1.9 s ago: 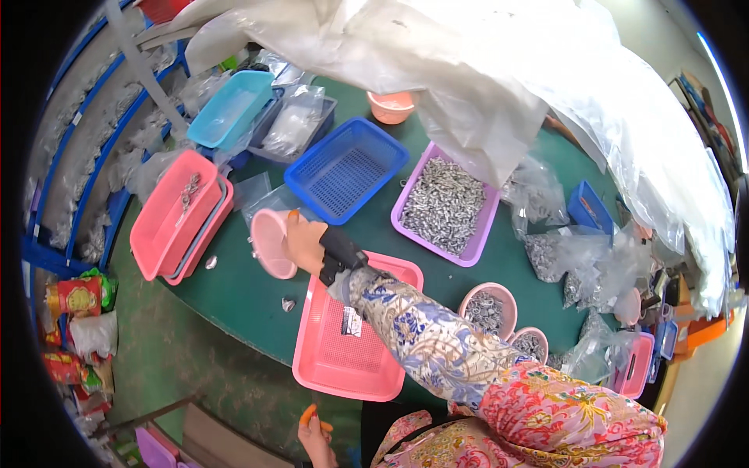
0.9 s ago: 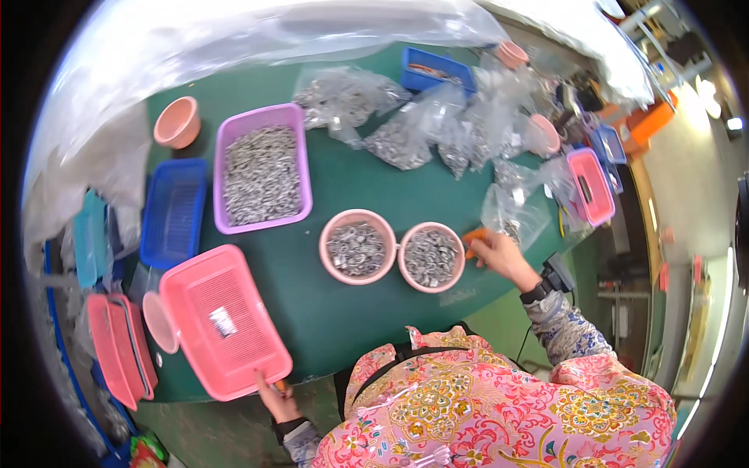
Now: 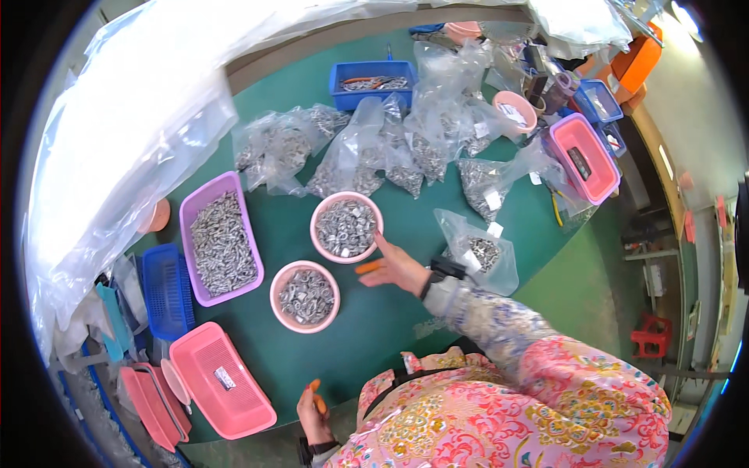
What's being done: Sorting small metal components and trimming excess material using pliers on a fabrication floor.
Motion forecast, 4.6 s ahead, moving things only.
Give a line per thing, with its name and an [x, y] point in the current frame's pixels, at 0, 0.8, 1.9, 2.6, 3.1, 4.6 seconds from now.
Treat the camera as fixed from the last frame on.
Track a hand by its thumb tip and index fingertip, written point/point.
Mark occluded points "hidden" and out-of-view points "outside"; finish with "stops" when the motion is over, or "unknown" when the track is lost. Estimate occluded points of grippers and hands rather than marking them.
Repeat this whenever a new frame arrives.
pink bowl partly filled with metal parts: [304, 296] [298, 335] [264, 335] [259, 335] stops
clear labelled bag of metal parts: [479, 253] [446, 299] [326, 345] stops
small shiny metal piece: hidden hidden hidden [264, 292] [290, 317] hidden
left hand: [306, 387]/[317, 383] [299, 350]/[311, 354] [279, 348]/[295, 356] [277, 359]/[294, 365] [284, 376]/[299, 368] [432, 368]/[426, 345]
right hand: [375, 241]/[364, 251] [470, 299]/[451, 291] [322, 199]/[320, 194] [270, 290]/[262, 286] [291, 317]/[280, 309] [441, 373]/[424, 365]

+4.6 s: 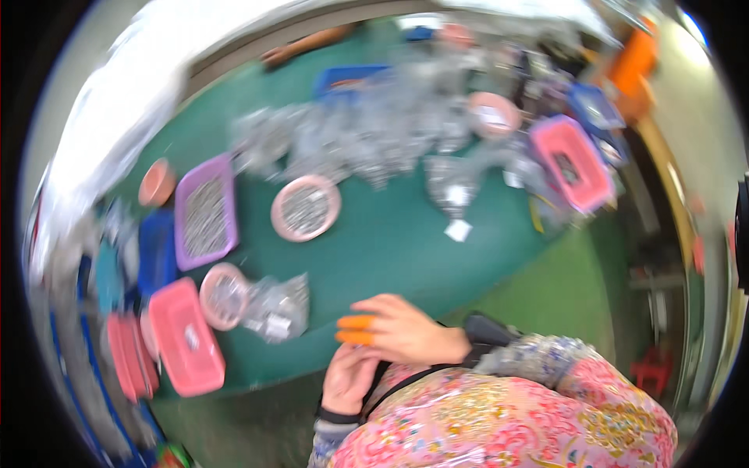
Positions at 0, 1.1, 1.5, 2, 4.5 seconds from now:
small shiny metal piece: hidden [567, 291] [625, 264] hidden hidden
left hand: [364, 349]/[365, 325] [564, 282]/[575, 288] [575, 259]/[573, 270] [603, 228]/[600, 238] unknown
right hand: [368, 353]/[348, 337] [567, 297]/[566, 281] [628, 265]/[619, 269] [644, 216]/[639, 215] [464, 39]/[468, 35]

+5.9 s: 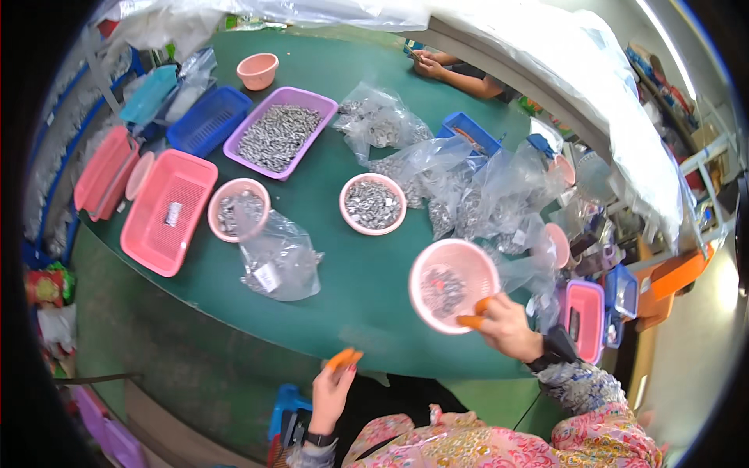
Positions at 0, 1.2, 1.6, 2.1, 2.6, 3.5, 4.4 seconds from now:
clear labelled bag of metal parts: [279, 257] [279, 257] [279, 257] [279, 257] [279, 257] [279, 257] [276, 240]
round pink perforated basket: [454, 285] [392, 272] [410, 271] [421, 275] [414, 268] [452, 267] [520, 321]
batch of small metal components: [444, 291] [387, 281] [403, 280] [427, 281] [416, 279] [397, 276] [397, 276]
left hand: [354, 368]/[350, 351] [359, 290]/[361, 278] [373, 287]/[376, 275] [377, 273]/[385, 269] [408, 290]/[390, 263] [384, 284]/[381, 263] [291, 283]/[296, 267]
right hand: [484, 325]/[466, 317] [428, 295]/[428, 293] [450, 297]/[452, 295] [429, 306]/[436, 297] [410, 308]/[418, 300] [462, 299]/[468, 294] [533, 348]/[525, 350]

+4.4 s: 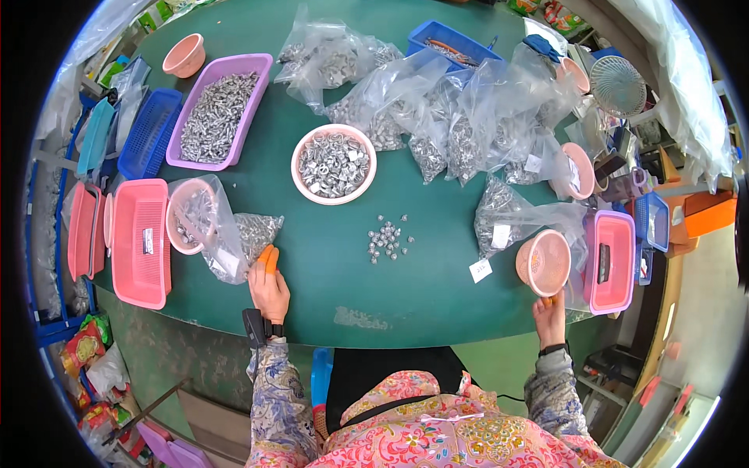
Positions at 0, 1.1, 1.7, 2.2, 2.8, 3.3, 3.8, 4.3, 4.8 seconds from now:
yellow-handled pliers: [558, 286] [558, 286] [558, 286] [558, 286] [552, 280] [545, 288] [576, 310] [450, 320] [449, 321]
small metal component: hidden [418, 268] [414, 291] [379, 306] [390, 328] [399, 321] [408, 319] [394, 300] [384, 281]
left hand: [276, 272]/[275, 255] [399, 278]/[407, 269] [404, 286]/[415, 288] [375, 306]/[383, 299] [385, 333]/[391, 319] [393, 320]/[397, 309] [403, 319]/[408, 308] [391, 300]/[399, 290] [374, 282]/[385, 274]
right hand: [561, 294]/[552, 296] [423, 269]/[422, 251] [422, 292]/[423, 269] [538, 295]/[544, 288] [544, 285]/[564, 281] [539, 295]/[547, 297] [580, 329]/[582, 326] [465, 317]/[472, 303] [449, 331]/[465, 305]

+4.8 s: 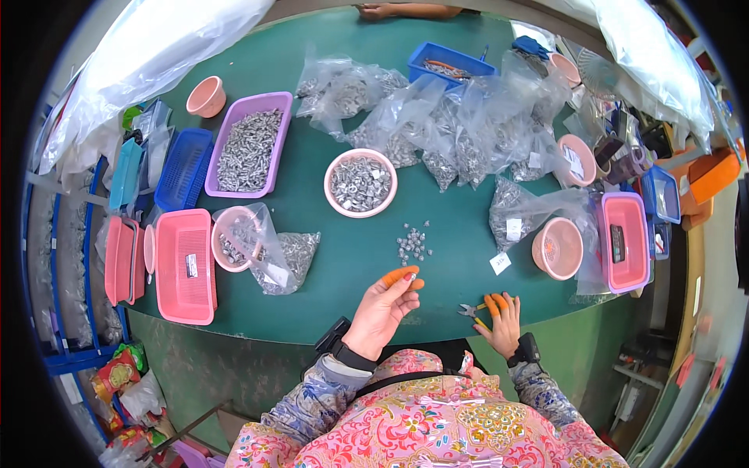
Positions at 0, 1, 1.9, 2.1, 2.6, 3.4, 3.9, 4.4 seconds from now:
yellow-handled pliers: [477, 315] [438, 303] [442, 307] [441, 307] [438, 304] [442, 309] stops
left hand: [405, 277]/[414, 271] [404, 278]/[412, 273] [413, 276]/[418, 269] [413, 275]/[420, 268] [408, 271]/[417, 264] [410, 273]/[417, 263] [419, 286]/[419, 269] [420, 290]/[421, 273]
right hand: [478, 325]/[490, 297] [440, 318]/[447, 294] [437, 321]/[445, 299] [435, 320]/[443, 300] [431, 320]/[432, 301] [450, 319]/[427, 309] [452, 325]/[426, 311] [453, 325]/[425, 314]

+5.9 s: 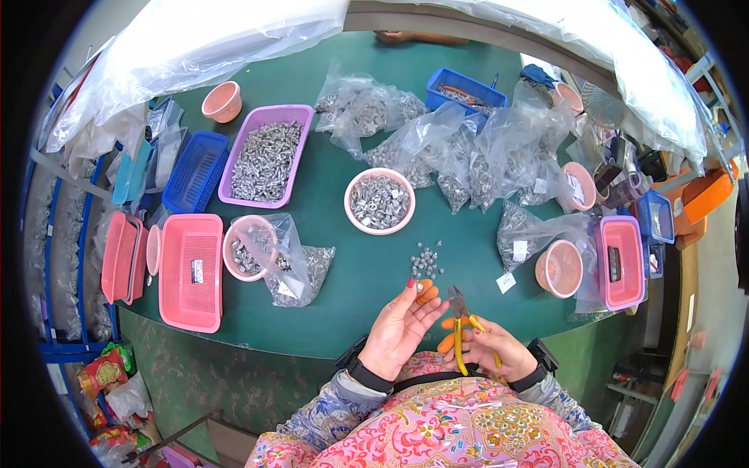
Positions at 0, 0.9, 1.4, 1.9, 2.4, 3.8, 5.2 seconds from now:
yellow-handled pliers: [462, 323] [440, 335] [451, 334] [471, 319] [488, 319] [451, 317] [460, 314]
small metal component: [419, 285] [383, 287] [369, 308] [369, 308] [369, 308] [369, 308] hidden
small metal component: hidden hidden hidden hidden [405, 284] [417, 294] [370, 289]
left hand: [409, 285]/[422, 287] [381, 287]/[382, 284] [444, 332]/[448, 338] [444, 304]/[440, 313] [411, 286]/[408, 281] [408, 289]/[417, 289] [371, 290]/[367, 281]
right hand: [474, 327]/[447, 322] [455, 333]/[441, 331] [463, 322]/[453, 325] [472, 336]/[466, 320] [490, 336]/[484, 322] [453, 341]/[458, 305] [455, 335]/[458, 313]

